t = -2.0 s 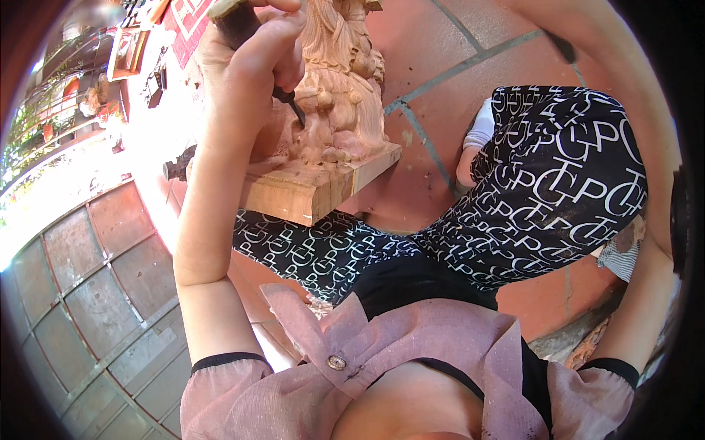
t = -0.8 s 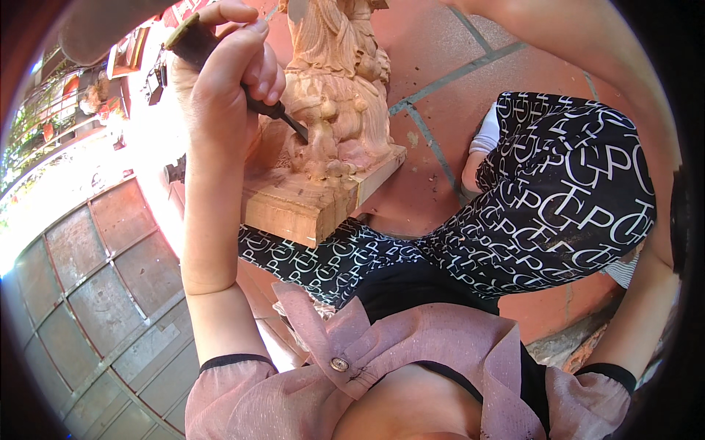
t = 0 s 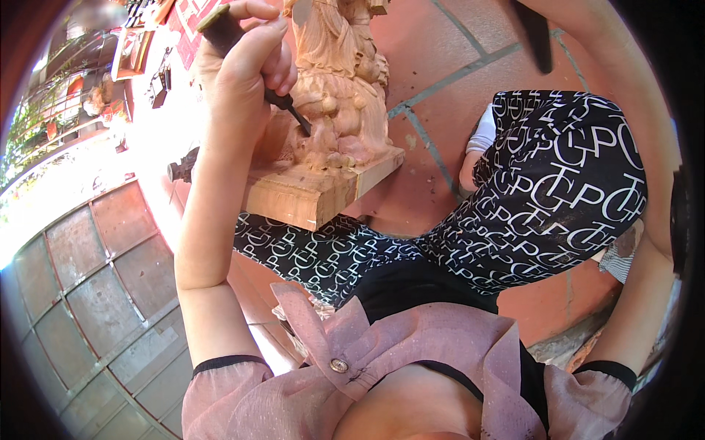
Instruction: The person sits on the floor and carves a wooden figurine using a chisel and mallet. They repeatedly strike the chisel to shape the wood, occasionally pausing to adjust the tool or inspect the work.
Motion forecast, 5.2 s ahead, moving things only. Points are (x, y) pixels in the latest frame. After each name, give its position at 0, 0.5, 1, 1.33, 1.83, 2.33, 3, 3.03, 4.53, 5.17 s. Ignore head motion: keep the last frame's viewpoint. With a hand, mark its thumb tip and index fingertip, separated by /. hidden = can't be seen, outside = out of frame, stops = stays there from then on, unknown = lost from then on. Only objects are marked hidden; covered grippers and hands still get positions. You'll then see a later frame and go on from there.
dark-handled chisel: (257, 71) (258, 74) (228, 81) (245, 78) (257, 74) (259, 68) (211, 75) (208, 75) (255, 68) (236, 74)
flat wooden mallet: hidden hidden outside outside (512, 34) (223, 5) (579, 59) (581, 58) (198, 17) (176, 25)
left hand: (276, 23)/(272, 10) (279, 27)/(276, 9) (215, 27)/(211, 9) (253, 25)/(255, 5) (280, 19)/(276, 8) (279, 18)/(275, 6) (186, 25)/(184, 12) (182, 23)/(183, 6) (244, 3)/(245, 32) (206, 12)/(214, 51)

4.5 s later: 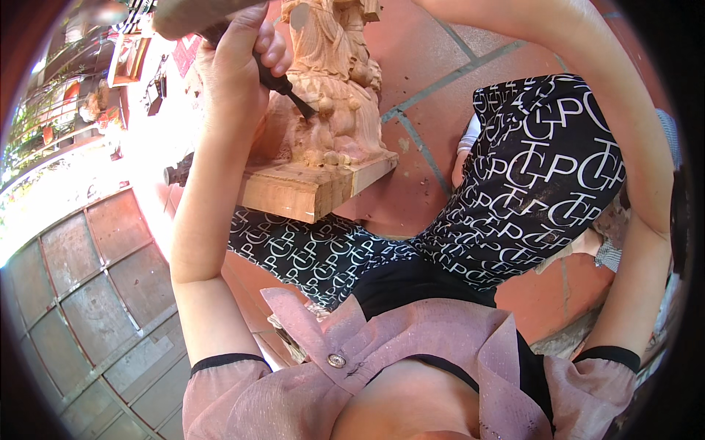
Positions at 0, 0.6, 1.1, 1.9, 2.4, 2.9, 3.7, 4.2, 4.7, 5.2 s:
dark-handled chisel: (259, 66) (243, 70) (252, 67) (269, 76) (235, 71) (257, 74) (272, 68) (207, 59) (235, 49) (247, 42)
flat wooden mallet: (215, 11) (199, 13) (171, 16) (169, 25) (225, 11) (220, 19) (229, 14) (367, 20) (411, 27) (377, 40)
left hand: (252, 4)/(251, 32) (218, 10)/(223, 47) (239, 7)/(237, 48) (284, 17)/(275, 51) (197, 16)/(209, 54) (249, 15)/(240, 55) (278, 2)/(274, 22) (212, 22)/(213, 44) (207, 5)/(220, 29) outside/(227, 12)
right hand: outside outside outside outside (426, 0)/outside outside outside (417, 23)/outside (431, 41)/(359, 19) (402, 35)/(325, 21)

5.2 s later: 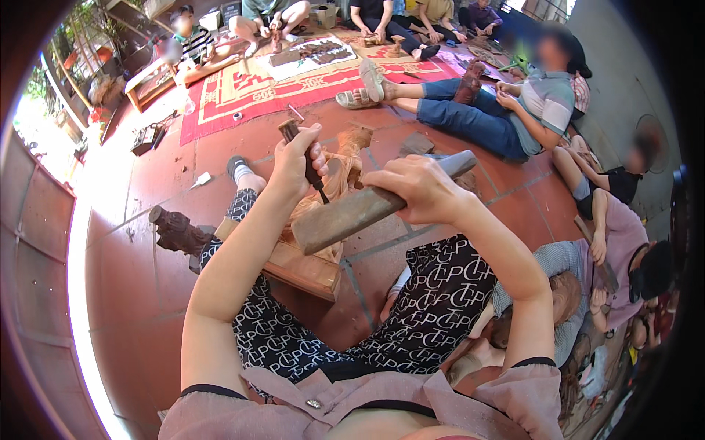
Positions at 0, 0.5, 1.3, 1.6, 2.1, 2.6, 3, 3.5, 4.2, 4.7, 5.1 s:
dark-handled chisel: (307, 165) (307, 163) (314, 175) (318, 174) (353, 147) (364, 156) (339, 164) (281, 236) (367, 296) (346, 273) (331, 255)
flat wooden mallet: (383, 200) (399, 193) (414, 258) (412, 272) (445, 305) (464, 304) (408, 274) (440, 269) (428, 203) (421, 217) (418, 257)
light wooden figurine: (317, 214) (317, 214) (317, 214) (317, 214) (287, 218) (302, 225) (315, 224) stops
left hand: (317, 124)/(309, 138) (317, 129)/(313, 141) (334, 141)/(327, 153) (340, 143)/(333, 151) (380, 144)/(367, 149) (387, 164)/(377, 163) (352, 173)/(357, 155) (300, 256)/(275, 228) (387, 308)/(403, 290) (356, 303)/(370, 292) (355, 304)/(369, 294)
right hand: (393, 201)/(368, 181) (417, 192)/(402, 143) (399, 264)/(405, 242) (403, 279)/(404, 255) (441, 302)/(446, 290) (471, 276)/(460, 278) (392, 287)/(403, 254) (422, 293)/(431, 257) (452, 207)/(449, 186) (445, 218)/(440, 195) (438, 240)/(433, 216)

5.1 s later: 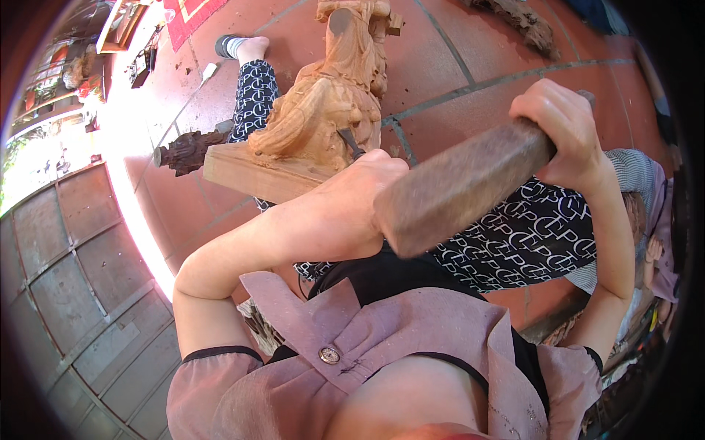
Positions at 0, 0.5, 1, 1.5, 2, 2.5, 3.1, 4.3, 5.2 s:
dark-handled chisel: (363, 159) (378, 185) (362, 164) (359, 170) (306, 56) (319, 95) (331, 84) (292, 66) (345, 81)
flat wooden mallet: (490, 167) (489, 200) (482, 199) (481, 200) (479, 61) (468, 77) (452, 36) (456, 43) (460, 50)
left hand: (399, 231)/(418, 219) (393, 240)/(415, 222) (392, 236)/(399, 221) (385, 232)/(385, 216) outside/(302, 8) outside/(306, 8) (372, 12)/(348, 44) outside/(288, 11) (375, 56)/(365, 54)
right hand: (521, 142)/(519, 113) (510, 171)/(504, 147) (510, 175)/(506, 152) (507, 177)/(507, 159) (537, 118)/(532, 59) (518, 118)/(489, 23) (517, 72)/outside (506, 74)/outside (514, 81)/outside

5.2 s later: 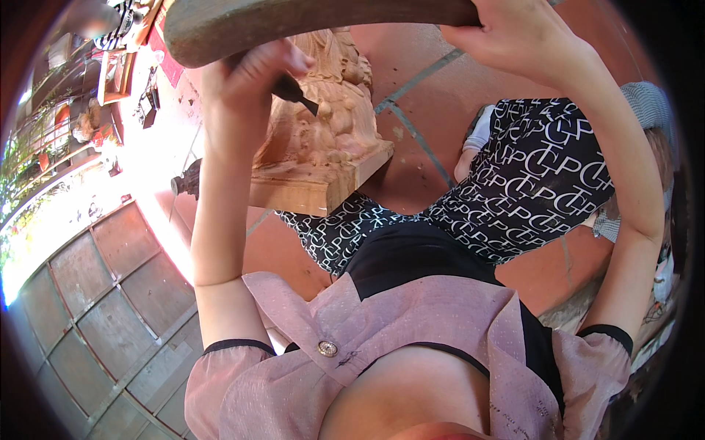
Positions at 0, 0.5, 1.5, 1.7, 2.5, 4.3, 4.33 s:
dark-handled chisel: (275, 81) (350, 182) (343, 170) (341, 174) (336, 174) (327, 150) (325, 148)
flat wooden mallet: (358, 11) (360, 9) (436, 173) (437, 175) (440, 179) (436, 156) (433, 154)
left hand: (292, 51)/(285, 52) (381, 225)/(394, 213) (374, 207)/(394, 194) (371, 212)/(392, 204) (364, 213)/(379, 205) (372, 205)/(387, 195) (370, 206)/(385, 195)
right hand: (439, 17)/outside (447, 24)/outside (454, 146)/(429, 110) (456, 146)/(431, 113) (453, 138)/(435, 121) (456, 127)/(423, 110) (458, 127)/(424, 109)

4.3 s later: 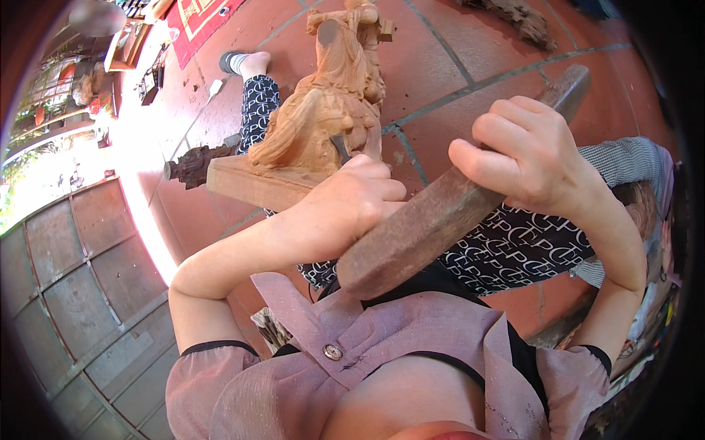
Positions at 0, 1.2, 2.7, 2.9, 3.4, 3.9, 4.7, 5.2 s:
dark-handled chisel: (348, 165) (297, 78) (249, 93) (249, 111) (267, 115) (263, 152) (277, 151) (238, 140)
flat wooden mallet: (460, 194) (411, 52) (417, 54) (419, 53) (429, 54) (433, 61) (446, 74) (488, 46)
left hand: (383, 230)/(401, 222) (257, 6)/(279, 3) (253, 78)/(243, 61) (245, 93)/(229, 81) (265, 112)/(256, 97) (280, 152)/(253, 137) (295, 158)/(273, 138) (236, 145)/(219, 128)
right hand: (485, 172)/(465, 151) (485, 88)/(476, 44) (484, 86)/(468, 41) (482, 89)/(466, 46) (478, 77)/(457, 35) (479, 80)/(462, 42) (477, 95)/(429, 25) (495, 59)/(461, 13)

